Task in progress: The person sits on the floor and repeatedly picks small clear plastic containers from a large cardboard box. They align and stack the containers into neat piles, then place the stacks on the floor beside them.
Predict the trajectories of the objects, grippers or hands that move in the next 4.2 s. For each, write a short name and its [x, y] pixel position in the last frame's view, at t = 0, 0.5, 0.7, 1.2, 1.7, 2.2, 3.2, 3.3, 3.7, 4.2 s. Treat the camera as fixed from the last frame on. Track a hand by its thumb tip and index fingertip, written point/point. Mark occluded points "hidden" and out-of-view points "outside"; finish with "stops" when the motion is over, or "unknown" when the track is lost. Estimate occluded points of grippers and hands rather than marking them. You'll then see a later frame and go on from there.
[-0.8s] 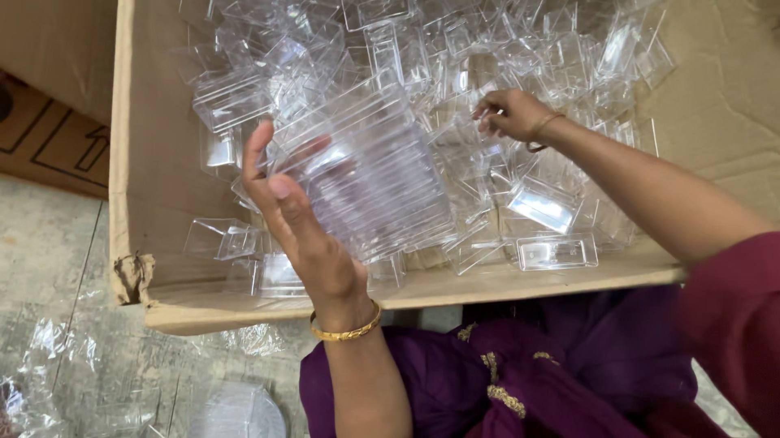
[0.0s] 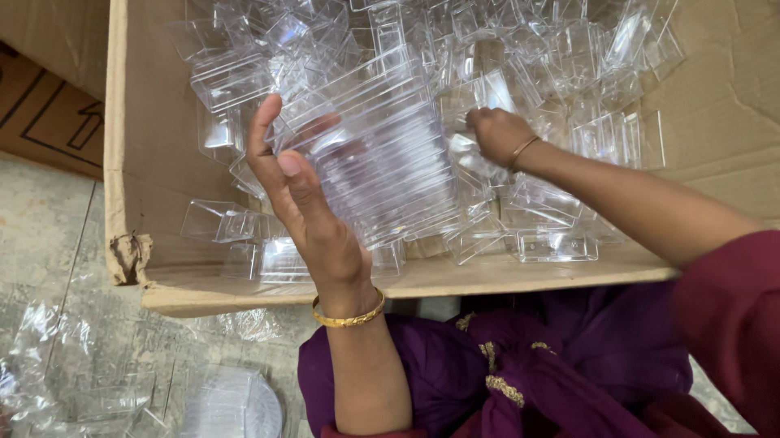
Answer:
stack of clear plastic containers: [369, 158] [371, 154] [368, 154] [420, 157] [593, 202] [561, 304] [489, 292] stops
small clear plastic container: [475, 156] [482, 176] [475, 178] [523, 35] [632, 111] hidden hidden hidden hidden hidden
left hand: [283, 167]/[277, 110] [283, 165]/[279, 110] [280, 164]/[279, 110] [390, 133]/[366, 78] [583, 191]/[589, 90] [537, 282]/[521, 236] [467, 263]/[462, 256] stops
right hand: [481, 122]/[471, 119] [472, 152]/[464, 144] [454, 155]/[456, 154] [528, 21]/[518, 14] [657, 96]/[621, 51] [561, 342]/[628, 251] [509, 299]/[524, 238] stops

